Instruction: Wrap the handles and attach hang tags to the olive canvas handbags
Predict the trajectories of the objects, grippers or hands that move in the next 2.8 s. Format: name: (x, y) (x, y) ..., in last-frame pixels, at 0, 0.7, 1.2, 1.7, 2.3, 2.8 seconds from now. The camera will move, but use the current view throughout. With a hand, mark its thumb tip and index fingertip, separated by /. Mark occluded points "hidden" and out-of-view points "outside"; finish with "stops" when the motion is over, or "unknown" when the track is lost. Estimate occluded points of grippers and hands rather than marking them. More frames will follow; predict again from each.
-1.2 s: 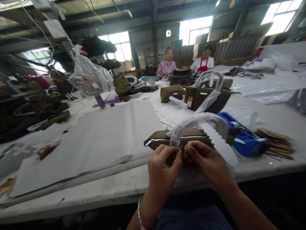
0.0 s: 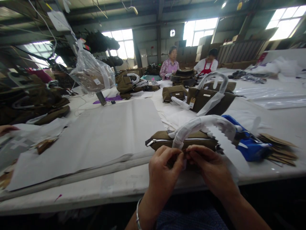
olive canvas handbag: (186, 142) (186, 142) (186, 142) (186, 142) (186, 142) (197, 162)
brown hang tag with white label: (185, 162) (184, 162) (184, 164) (183, 167) (183, 171) (182, 178)
white serrated strip of tag fasteners: (229, 149) (229, 148) (231, 149) (230, 149) (216, 147) (235, 143)
left hand: (181, 155)/(183, 158) (181, 154)/(183, 157) (181, 155)/(182, 158) (181, 155)/(182, 159) (157, 152)/(153, 145) (160, 152)/(157, 144)
right hand: (191, 153)/(189, 149) (189, 153)/(190, 149) (187, 154)/(187, 151) (185, 155)/(185, 156) (222, 161)/(220, 158) (232, 150)/(221, 144)

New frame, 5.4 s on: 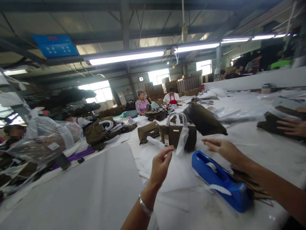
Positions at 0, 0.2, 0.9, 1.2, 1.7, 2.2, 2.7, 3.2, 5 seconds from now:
olive canvas handbag: (205, 120) (202, 128) stops
olive canvas handbag: (149, 132) (149, 132) (149, 132) (149, 132) (149, 132) (149, 132) (149, 132) (149, 132) (163, 133)
olive canvas handbag: hidden hidden (116, 132) (116, 132) (116, 132) (116, 132) (117, 128) (124, 127) (136, 134)
left hand: (172, 152)/(173, 149) (161, 181)/(164, 180) (140, 179)/(147, 181) unknown
right hand: (204, 142)/(202, 140) (176, 166)/(174, 167) (125, 154)/(125, 154) (130, 150)/(129, 152) (128, 150)/(128, 152) (129, 151)/(127, 153) (130, 154)/(127, 154) (129, 151)/(127, 153) (128, 152)/(124, 154)

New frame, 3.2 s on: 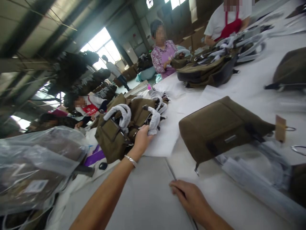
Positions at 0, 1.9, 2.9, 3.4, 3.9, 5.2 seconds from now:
olive canvas handbag: (221, 129) (234, 116) outside (298, 59) stops
olive canvas handbag: (114, 135) (114, 135) hidden (134, 121) (129, 181) hidden
olive canvas handbag: (145, 115) (163, 220) stops
left hand: (151, 134)/(151, 132) (234, 101)/(211, 100) outside (165, 109)/(161, 110) unknown
right hand: (175, 189)/(168, 189) (172, 189)/(164, 188) (175, 190)/(172, 193) (177, 191)/(174, 196) outside unknown

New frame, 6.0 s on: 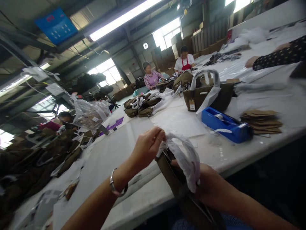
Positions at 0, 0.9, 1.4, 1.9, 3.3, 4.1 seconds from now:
olive canvas handbag: (184, 188) (175, 187) (180, 195) (177, 192) (185, 176) (187, 177)
right hand: (189, 184)/(175, 176) (191, 152)/(186, 149) (191, 168)/(185, 164) (189, 170)/(184, 172) (188, 141)/(182, 138) (186, 149)/(185, 153)

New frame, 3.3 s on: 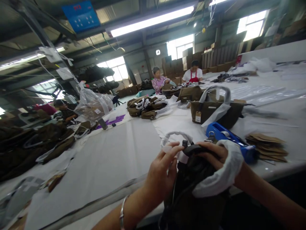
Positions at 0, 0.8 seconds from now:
left hand: (175, 159)/(184, 149) (184, 175)/(183, 164)
right hand: (201, 152)/(193, 147) (194, 159)/(191, 163)

